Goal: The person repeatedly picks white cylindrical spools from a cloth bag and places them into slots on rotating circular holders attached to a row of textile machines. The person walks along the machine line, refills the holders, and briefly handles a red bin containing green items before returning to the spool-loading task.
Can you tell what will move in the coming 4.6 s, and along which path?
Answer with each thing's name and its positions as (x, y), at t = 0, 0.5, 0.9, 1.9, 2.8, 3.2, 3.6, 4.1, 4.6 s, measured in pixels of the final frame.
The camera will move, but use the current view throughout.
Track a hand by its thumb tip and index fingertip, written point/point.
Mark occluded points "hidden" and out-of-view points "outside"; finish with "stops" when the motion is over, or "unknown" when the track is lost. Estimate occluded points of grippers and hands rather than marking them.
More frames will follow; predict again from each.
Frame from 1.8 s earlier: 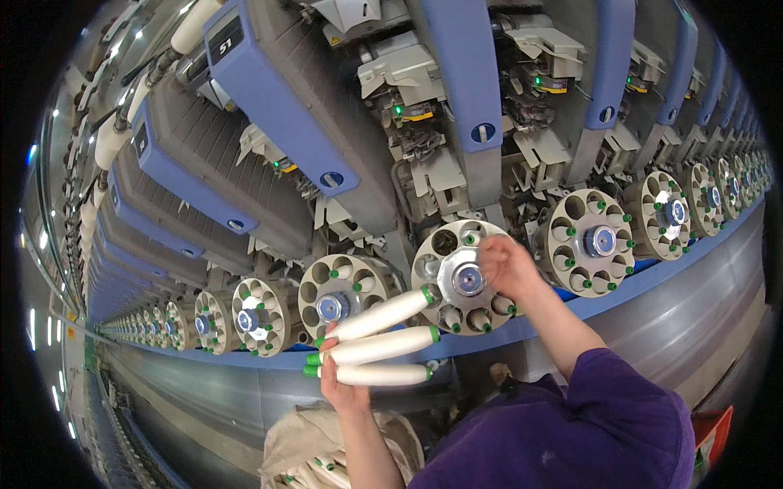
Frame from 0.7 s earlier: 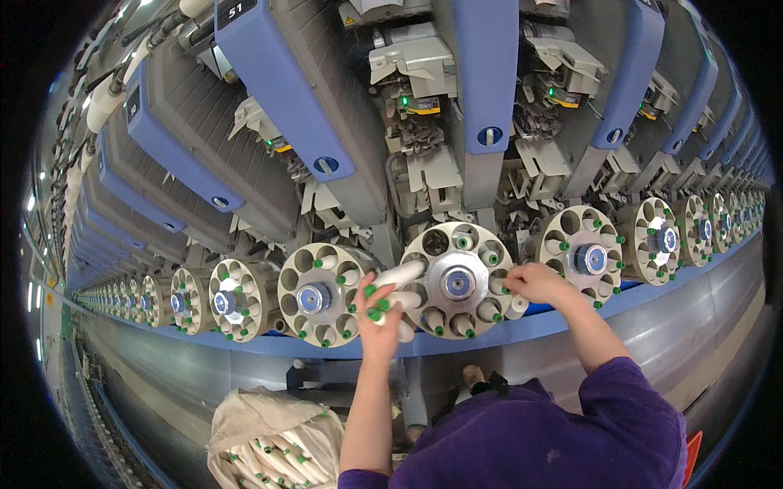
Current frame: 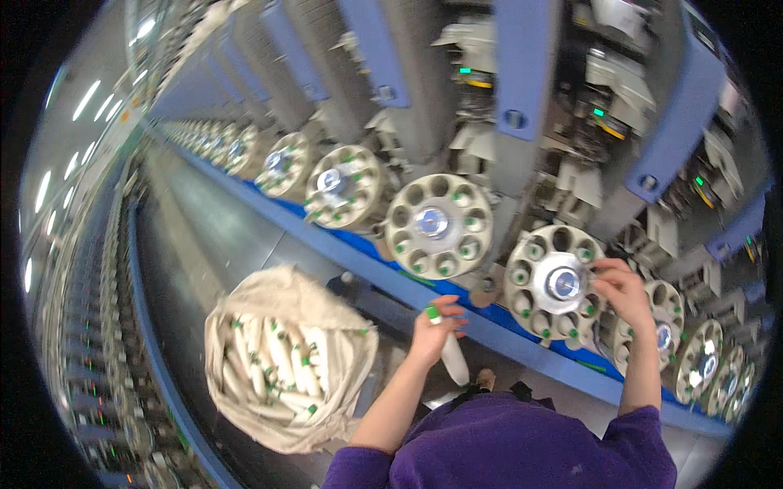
bunch of white yarn spools: (449, 348) (296, 384) hidden hidden hidden hidden hidden hidden hidden
bunch of white yarn spools: hidden hidden (292, 356) (271, 287) (318, 205) (307, 203) (315, 211) (357, 201) (344, 254)
left hand: (456, 321)/(453, 298) (293, 351)/(295, 353) (291, 336)/(279, 328) (234, 255)/(246, 258) (276, 185)/(286, 185) (270, 187)/(279, 187) (277, 194)/(289, 193) (348, 188)/(350, 184) (352, 236)/(360, 220)
right hand: (597, 287)/(598, 283) (528, 247)/(527, 232) (287, 342)/(294, 328) (311, 298)/(323, 303) (375, 205)/(369, 211) (352, 229)/(358, 239) (391, 217)/(379, 226) (465, 242)/(469, 255) (456, 232)/(470, 226)

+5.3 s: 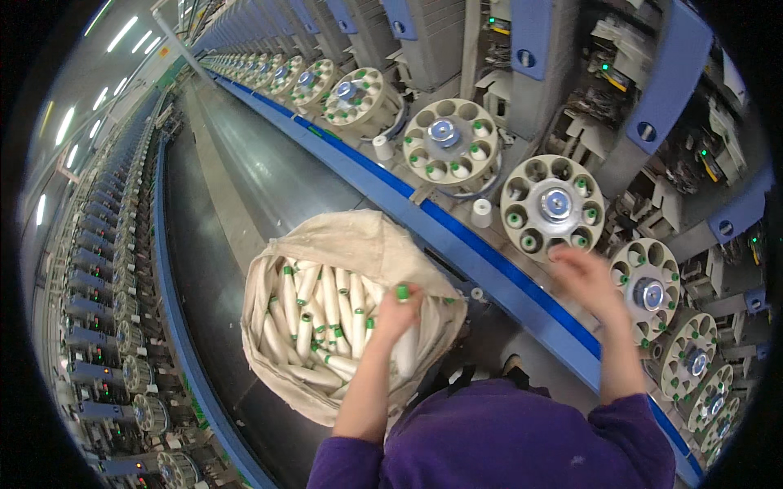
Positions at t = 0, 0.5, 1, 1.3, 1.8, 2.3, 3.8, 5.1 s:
bunch of white yarn spools: (405, 336) (335, 354) (317, 345) (337, 315) (416, 234) (494, 206) (520, 185) hidden
white yarn spool: hidden (380, 290) (377, 293) (369, 273) (436, 206) (536, 171) (536, 171) hidden
left hand: (421, 293)/(418, 292) (330, 317)/(332, 318) (309, 305)/(311, 305) (321, 260)/(331, 257) (388, 170)/(400, 170) (507, 160)/(503, 146) (569, 240)/(566, 240) (311, 261)/(307, 254)
right hand: (559, 274)/(554, 263) (398, 313)/(389, 280) (392, 314)/(391, 284) (389, 306)/(387, 275) (545, 212)/(532, 232) (546, 195)/(533, 196) (613, 218)/(608, 241) (348, 268)/(337, 252)

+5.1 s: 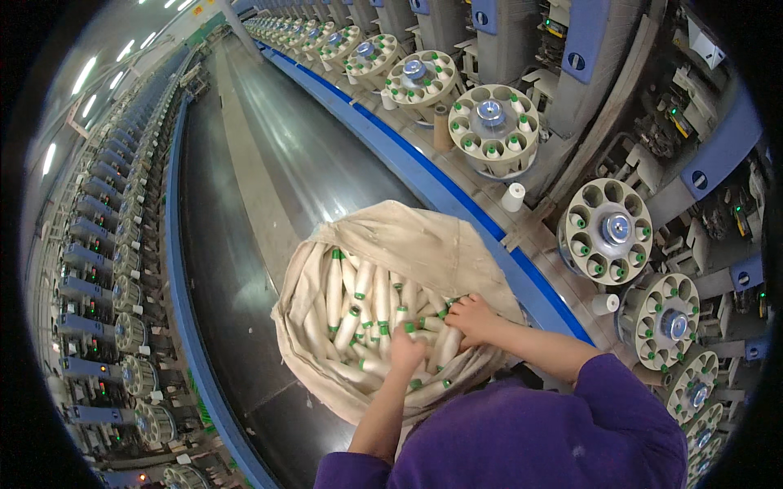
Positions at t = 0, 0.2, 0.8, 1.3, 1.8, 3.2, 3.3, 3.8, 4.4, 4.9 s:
white yarn spool: (450, 336) (437, 330) (527, 235) (539, 184) (582, 157) (570, 161) (571, 164) (604, 192) (604, 192) hidden
bunch of white yarn spools: hidden (341, 284) (360, 273) (515, 212) (565, 174) (555, 168) (557, 171) (577, 181) (550, 183) (573, 165)
left hand: (417, 331)/(409, 319) (356, 277)/(349, 275) (362, 251)/(363, 243) (473, 151)/(496, 159) (538, 122)/(549, 131) (550, 148)/(553, 149) (555, 155)/(557, 154) (581, 163)/(583, 165) (528, 126)/(540, 139) (564, 128)/(569, 137)
right hand: (463, 344)/(450, 323) (449, 339)/(448, 317) (552, 229)/(519, 228) (643, 225)/(630, 231) (603, 202)/(582, 210) (599, 204)/(588, 216) (591, 205)/(582, 218) (608, 216)/(595, 222) (633, 218)/(626, 220) (635, 242)/(626, 245)

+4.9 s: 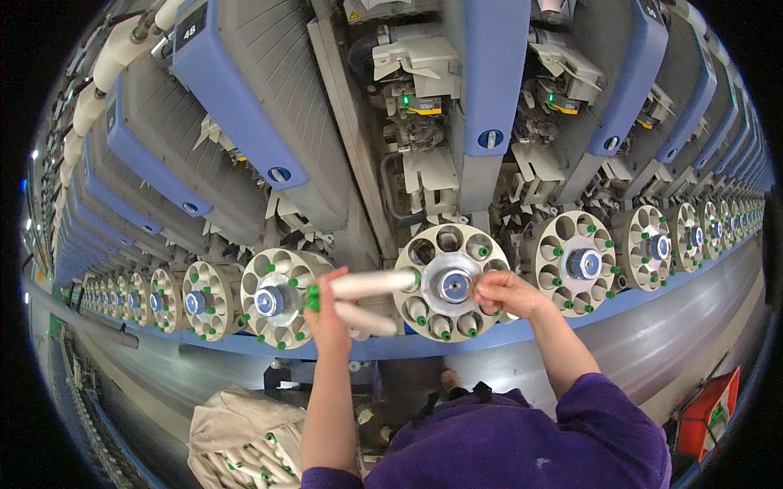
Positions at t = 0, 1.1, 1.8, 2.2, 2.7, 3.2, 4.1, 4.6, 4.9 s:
cloth bag of spools: (250, 443) (250, 443) (250, 443) (250, 443) (250, 443) (250, 443) (250, 443) (250, 443) (162, 449)
bunch of white yarn spools: (361, 300) (322, 404) (224, 426) (220, 396) (232, 353) (256, 286) hidden hidden hidden
white yarn spool: hidden hidden hidden hidden hidden hidden (274, 442) (228, 420) (235, 415)
bunch of white yarn spools: hidden hidden hidden hidden hidden hidden (215, 450) (232, 479) (216, 462)
left hand: (320, 281)/(334, 274) (308, 360)/(314, 360) (184, 424)/(188, 420) (191, 392)/(193, 386) (195, 357)/(200, 349) (260, 284)/(256, 279) (217, 440)/(215, 446) (222, 474)/(222, 477) (204, 449)/(204, 449)
right hand: (479, 286)/(474, 295) (372, 324)/(359, 299) (250, 380)/(255, 398) (249, 394)/(245, 383) (297, 279)/(298, 285) (312, 346)/(320, 347) (261, 435)/(256, 435) (219, 424)/(213, 416) (196, 397)/(200, 403)

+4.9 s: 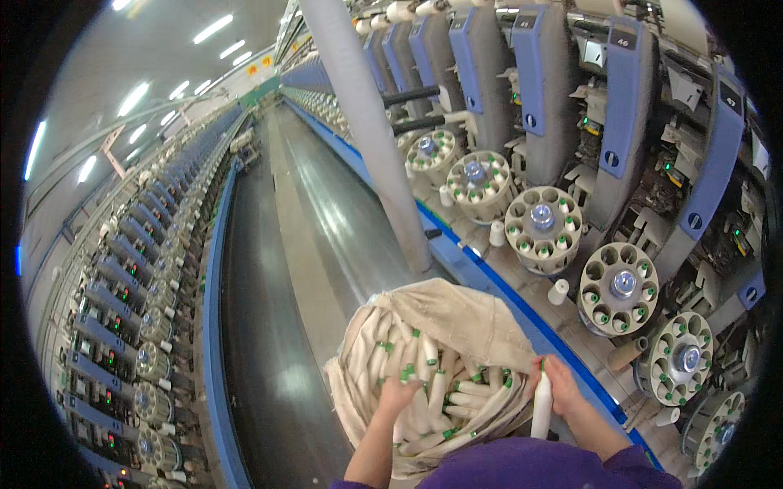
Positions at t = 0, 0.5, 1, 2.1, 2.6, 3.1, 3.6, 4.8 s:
cloth bag of spools: (431, 373) (388, 294) stops
white yarn spool: (542, 403) (533, 337) (585, 258) (591, 241) (611, 261) hidden hidden hidden
bunch of white yarn spools: (412, 403) (524, 355) (578, 278) (588, 252) (536, 316) (528, 367) (400, 310) (590, 242)
left hand: (422, 383)/(410, 375) (511, 305)/(522, 314) (550, 245)/(559, 242) (590, 240)/(592, 234) (553, 287)/(550, 284) (527, 374)/(529, 371) (389, 271)/(396, 272) (592, 230)/(594, 236)
right hand: (548, 361)/(535, 367) (552, 349)/(532, 358) (633, 284)/(619, 293) (622, 297)/(612, 303) (632, 300)/(638, 298) (577, 350)/(579, 345) (415, 303)/(416, 296) (632, 305)/(641, 309)

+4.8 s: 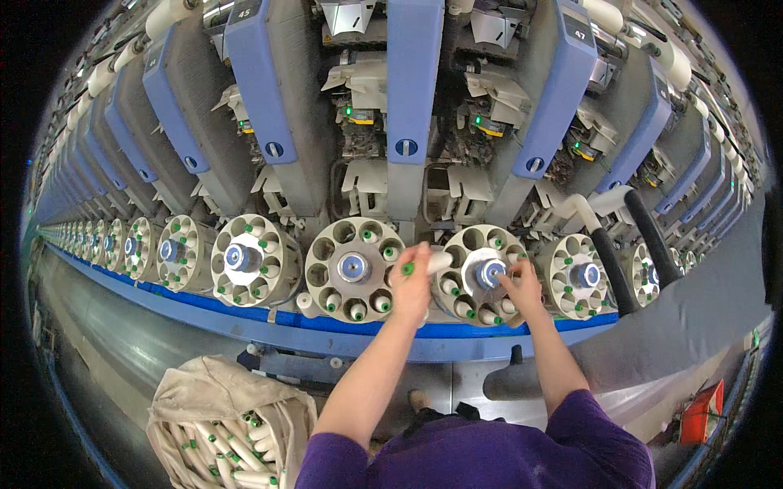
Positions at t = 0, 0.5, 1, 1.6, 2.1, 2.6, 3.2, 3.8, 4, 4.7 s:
cloth bag of spools: (230, 428) (230, 428) (230, 428) (206, 425) (161, 356) stops
white yarn spool: hidden hidden (189, 453) (201, 419) (224, 468) (208, 393) (248, 312) (297, 275) (288, 276) (288, 267)
white yarn spool: hidden hidden hidden hidden (224, 402) (208, 366) (258, 281) (327, 245) stops
left hand: (425, 250)/(426, 250) (373, 334)/(365, 322) (198, 454)/(199, 453) (203, 415)/(194, 408) (204, 448)/(207, 446) (169, 358)/(178, 348) (214, 265)/(230, 260) (286, 238)/(279, 223) (262, 234)/(263, 228) (263, 243)/(267, 245)
right hand: (501, 277)/(512, 272) (445, 291)/(442, 287) (246, 426)/(246, 410) (237, 409)/(230, 390) (229, 421)/(222, 392) (279, 364)/(292, 377) (359, 273)/(368, 286) (388, 314)/(387, 324) (321, 285)/(323, 274) (473, 259)/(465, 274)

